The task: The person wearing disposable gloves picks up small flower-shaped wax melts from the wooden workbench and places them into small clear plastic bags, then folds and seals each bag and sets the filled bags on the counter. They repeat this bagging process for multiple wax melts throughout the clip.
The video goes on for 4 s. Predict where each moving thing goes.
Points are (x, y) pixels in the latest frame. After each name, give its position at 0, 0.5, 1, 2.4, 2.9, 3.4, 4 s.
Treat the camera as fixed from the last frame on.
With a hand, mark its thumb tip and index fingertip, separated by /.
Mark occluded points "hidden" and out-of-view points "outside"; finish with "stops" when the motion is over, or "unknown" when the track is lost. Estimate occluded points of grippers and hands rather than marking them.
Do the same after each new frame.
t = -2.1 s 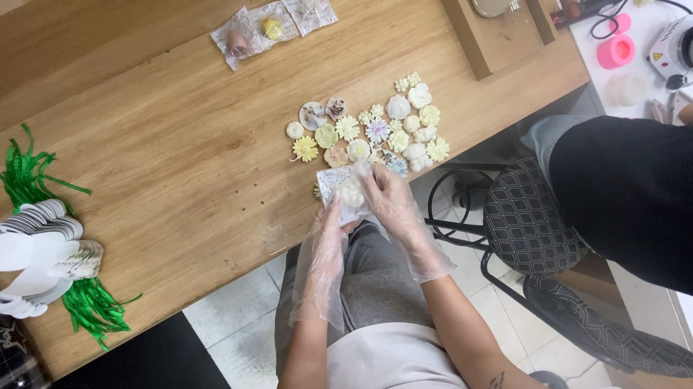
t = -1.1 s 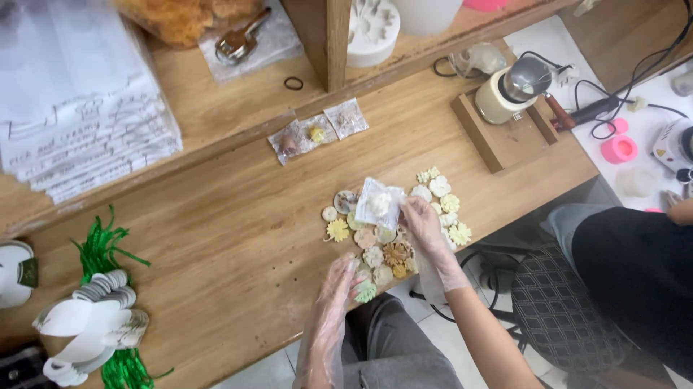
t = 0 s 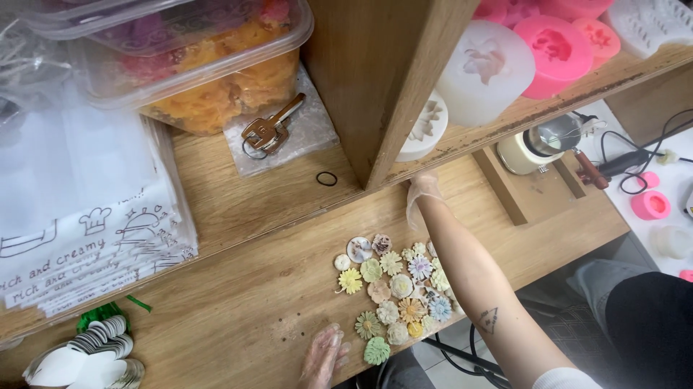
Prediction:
empty printed plastic bag: (76, 173) (76, 173) (76, 173) (76, 173) (76, 173) (76, 173) (24, 167)
left hand: (335, 339)/(334, 327) (333, 343)/(334, 330) outside/(255, 376) unknown
right hand: (415, 152)/(415, 147) (401, 234)/(393, 234) (385, 326)/(379, 324) (413, 341)/(403, 335) (353, 371)/(343, 327) (39, 378)/outside (84, 311)/(57, 282)

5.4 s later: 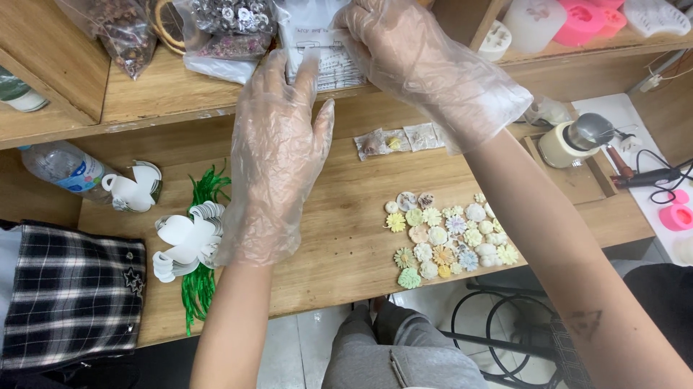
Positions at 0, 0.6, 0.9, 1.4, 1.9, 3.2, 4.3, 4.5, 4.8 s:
empty printed plastic bag: (322, 22) (411, 33) (414, 162) (400, 234) (414, 273) (412, 306) (424, 304) (426, 295) (431, 290)
left hand: (328, 107)/(309, 53) (332, 115)/(304, 58) (413, 232)/(389, 173) (402, 237)/(411, 223) (428, 285)/(417, 284) (410, 268)/(414, 268) (433, 267)/(428, 268) (441, 264)/(435, 263) (445, 259)/(441, 252)
right hand: (347, 35)/(347, 27) (479, 26)/(474, 20) (459, 174)/(446, 169) (455, 250)/(462, 235) (442, 287)/(433, 266) (449, 288)/(434, 270) (454, 298)/(450, 287) (452, 301)/(448, 282) (445, 286)/(443, 275)

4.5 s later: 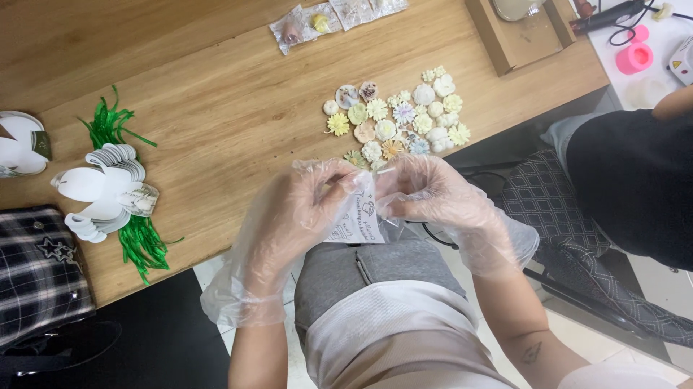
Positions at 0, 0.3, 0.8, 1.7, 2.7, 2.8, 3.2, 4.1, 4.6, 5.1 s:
empty printed plastic bag: (356, 213) (361, 207) (346, 161) (330, 158) (339, 184) (339, 188) (335, 185) (344, 173) (423, 121) (405, 98)
left hand: (359, 179)/(356, 178) (362, 171)/(360, 163) (380, 184)/(303, 133) (342, 158)/(283, 124) (336, 195)/(297, 164) (338, 197)/(298, 166) (338, 195)/(297, 170) (341, 188)/(294, 168) unknown
right hand: (387, 213)/(382, 192) (377, 199)/(375, 186) (372, 172)/(383, 165) (351, 196)/(351, 184) (362, 188)/(365, 177) (360, 188)/(364, 177) (355, 187)/(353, 175) (366, 176)/(369, 172) (452, 139)/(457, 144) (444, 132)/(452, 131)

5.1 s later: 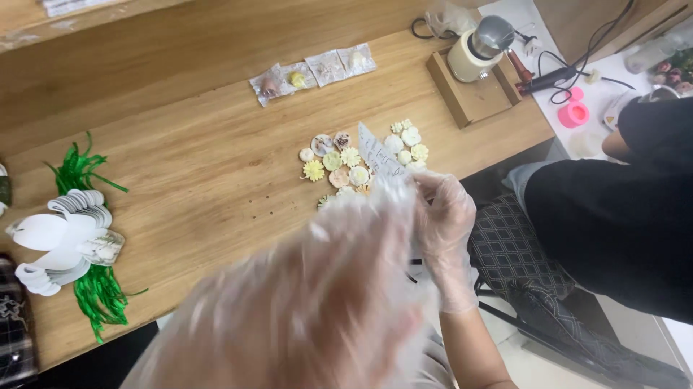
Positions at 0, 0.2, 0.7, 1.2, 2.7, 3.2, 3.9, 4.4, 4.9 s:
empty printed plastic bag: (378, 155) (353, 182) (313, 206) (310, 198) (329, 203) (319, 197) (293, 186) (275, 195) (267, 204)
left hand: (417, 379)/(340, 249) (255, 235)/(214, 168) (284, 199)/(294, 164) (276, 181)/(295, 164) (307, 210)/(308, 169) (291, 197)/(300, 169) (251, 187)/(280, 169) (226, 196)/(259, 171) (220, 206)/(251, 177)
right hand: (413, 182)/(420, 181) (376, 199)/(385, 192) (337, 229)/(338, 215) (339, 205)/(348, 188) (347, 198)/(365, 190) (348, 200)/(360, 187) (459, 254)/(460, 197) (322, 263)/(313, 246) (342, 240)/(328, 220)

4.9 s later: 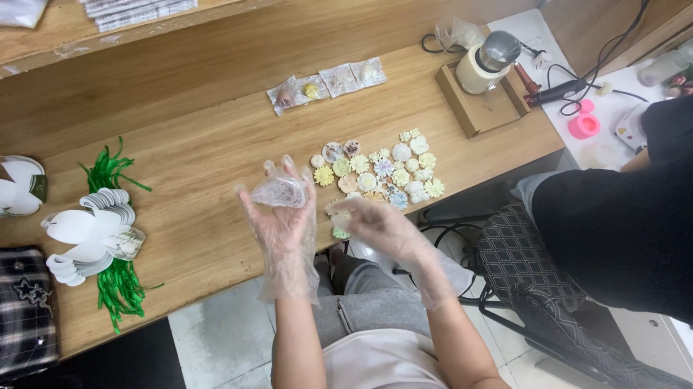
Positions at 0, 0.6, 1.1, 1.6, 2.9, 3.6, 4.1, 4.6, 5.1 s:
empty printed plastic bag: (278, 192) (259, 204) (257, 204) (262, 199) (270, 193) (268, 177) (311, 187) (319, 196) (320, 198)
left hand: (235, 192)/(264, 167) (220, 212)/(248, 185) (219, 212)/(243, 184) (223, 208)/(246, 179) (236, 196)/(273, 172) (250, 179)/(270, 159) (297, 186)/(303, 171) (312, 188)/(318, 167) (304, 183)/(314, 165)
right hand: (347, 227)/(334, 207) (416, 174)/(407, 165) (354, 236)/(352, 233) (357, 247)/(352, 243) (379, 216)/(374, 213) (380, 217)/(376, 214) (342, 164)/(339, 165) (334, 153)/(329, 165) (335, 174)/(332, 185)

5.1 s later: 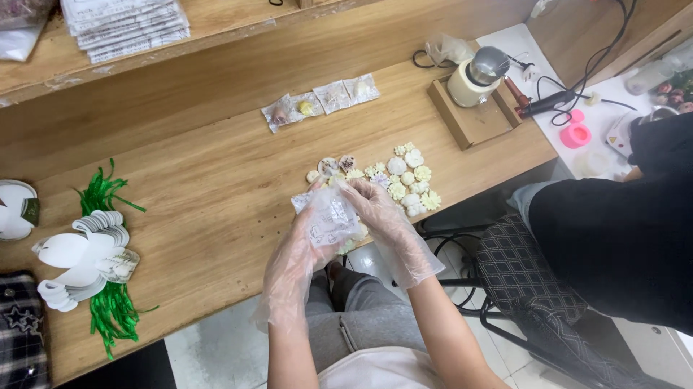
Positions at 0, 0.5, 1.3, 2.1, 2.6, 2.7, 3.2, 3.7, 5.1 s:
empty printed plastic bag: (328, 215) (331, 209) (316, 192) (311, 184) (313, 194) (315, 190) (316, 189) (310, 189) (319, 199)
left hand: (312, 201)/(321, 181) (299, 194)/(304, 176) (320, 202)/(294, 176) (326, 201)/(300, 180) (332, 205)/(325, 190) (331, 204)/(327, 190) (337, 199)/(332, 183) (321, 207)/(330, 200) (331, 211)/(355, 212)
right hand: (343, 190)/(339, 201) (379, 178)/(374, 168) (343, 206)/(349, 204) (344, 208)/(343, 209) (350, 208)/(354, 209) (349, 208)/(355, 212) (356, 204)/(358, 203) (360, 208)/(359, 211) (370, 211)/(370, 216)

